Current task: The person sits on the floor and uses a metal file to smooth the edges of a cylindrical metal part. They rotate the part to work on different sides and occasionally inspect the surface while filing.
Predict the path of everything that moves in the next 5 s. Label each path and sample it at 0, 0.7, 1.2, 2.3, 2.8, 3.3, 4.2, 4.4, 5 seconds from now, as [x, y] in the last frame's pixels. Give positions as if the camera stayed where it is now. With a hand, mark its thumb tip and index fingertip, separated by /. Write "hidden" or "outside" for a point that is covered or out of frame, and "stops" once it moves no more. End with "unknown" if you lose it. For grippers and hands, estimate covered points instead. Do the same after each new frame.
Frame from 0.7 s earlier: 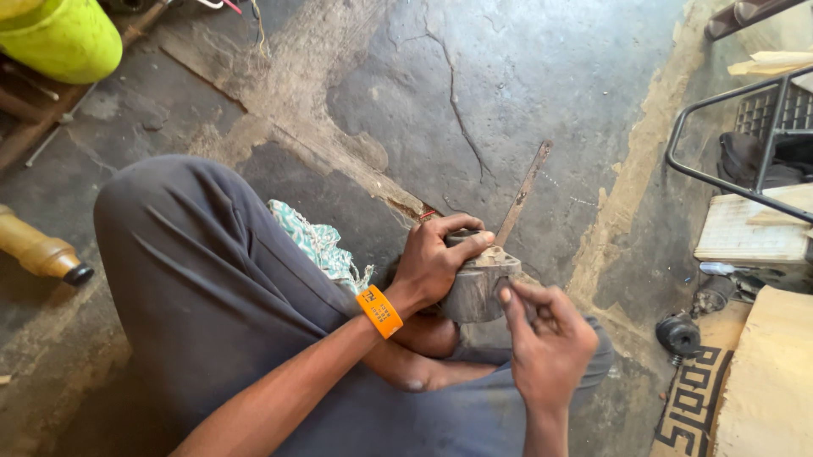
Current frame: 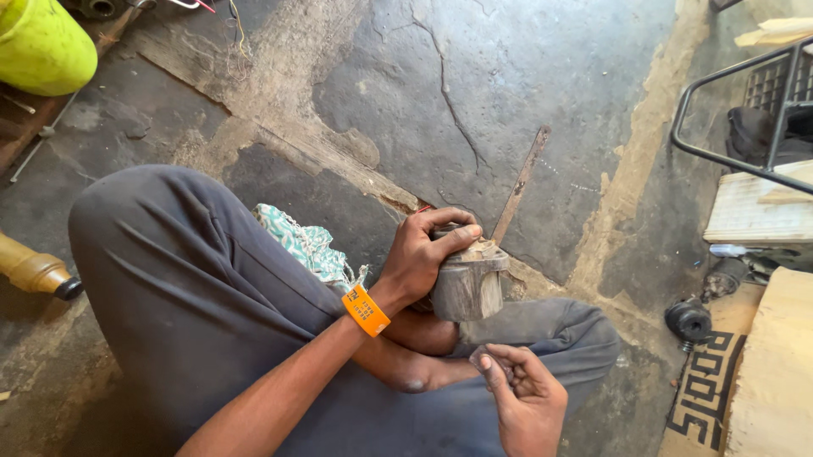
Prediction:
gray cylindrical metal housing: [467, 279] [459, 272] [461, 278] [463, 278] [463, 279] [461, 276] [461, 271] [454, 263] [456, 293]
small dark piece of sandpaper: [481, 358] [521, 317] [528, 320] [515, 313] [510, 306] [504, 313] [504, 289] [495, 358] [528, 332]
left hand: [474, 231]/[476, 233] [457, 223]/[467, 228] [466, 228]/[471, 233] [462, 225]/[468, 229] [465, 227]/[471, 232] [460, 223]/[469, 229] [458, 220]/[469, 226] [448, 210]/[465, 220] [484, 232]/[492, 258]
right hand: [485, 362]/[489, 347] [517, 322]/[528, 303] [514, 317]/[522, 302] [515, 317]/[526, 296] [507, 303]/[515, 286] [505, 298]/[516, 290] [502, 282]/[512, 279] [495, 359]/[506, 352] [538, 318]/[540, 316]

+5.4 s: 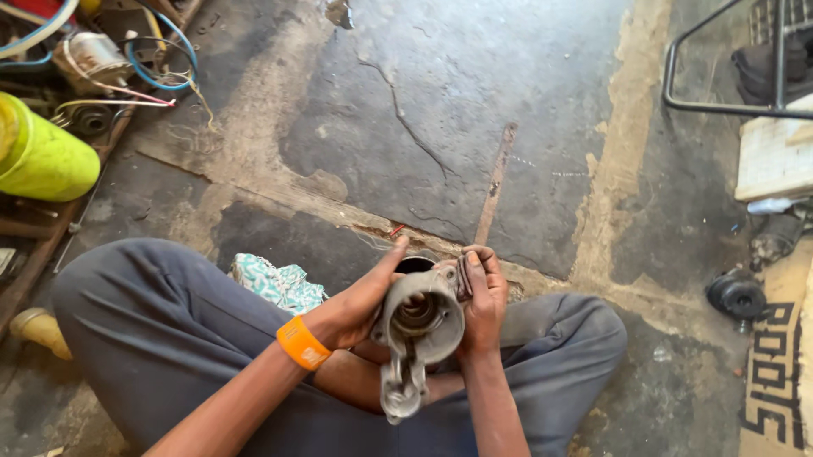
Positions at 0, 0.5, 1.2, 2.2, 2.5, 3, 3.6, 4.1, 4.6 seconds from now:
gray cylindrical metal housing: [420, 325] [428, 300] [420, 294] [425, 301] stops
small dark piece of sandpaper: [464, 275] [483, 284] [475, 317] [464, 315] [469, 305] [466, 316] [466, 320] [472, 326] [478, 312]
left hand: [401, 242]/[438, 295] [415, 257]/[418, 268] [415, 352]/[428, 250] [419, 320]/[443, 268] [420, 326]/[447, 272] [412, 329]/[445, 270] [413, 324]/[442, 271] [415, 322]/[443, 273] [428, 318]/[447, 281]
right hand: [473, 259]/[465, 255] [473, 270]/[472, 268] [479, 310]/[485, 297] [458, 317]/[467, 317] [464, 304]/[475, 305] [461, 316]/[464, 311] [464, 321]/[470, 305] [463, 326]/[467, 324] [473, 309]/[479, 307]

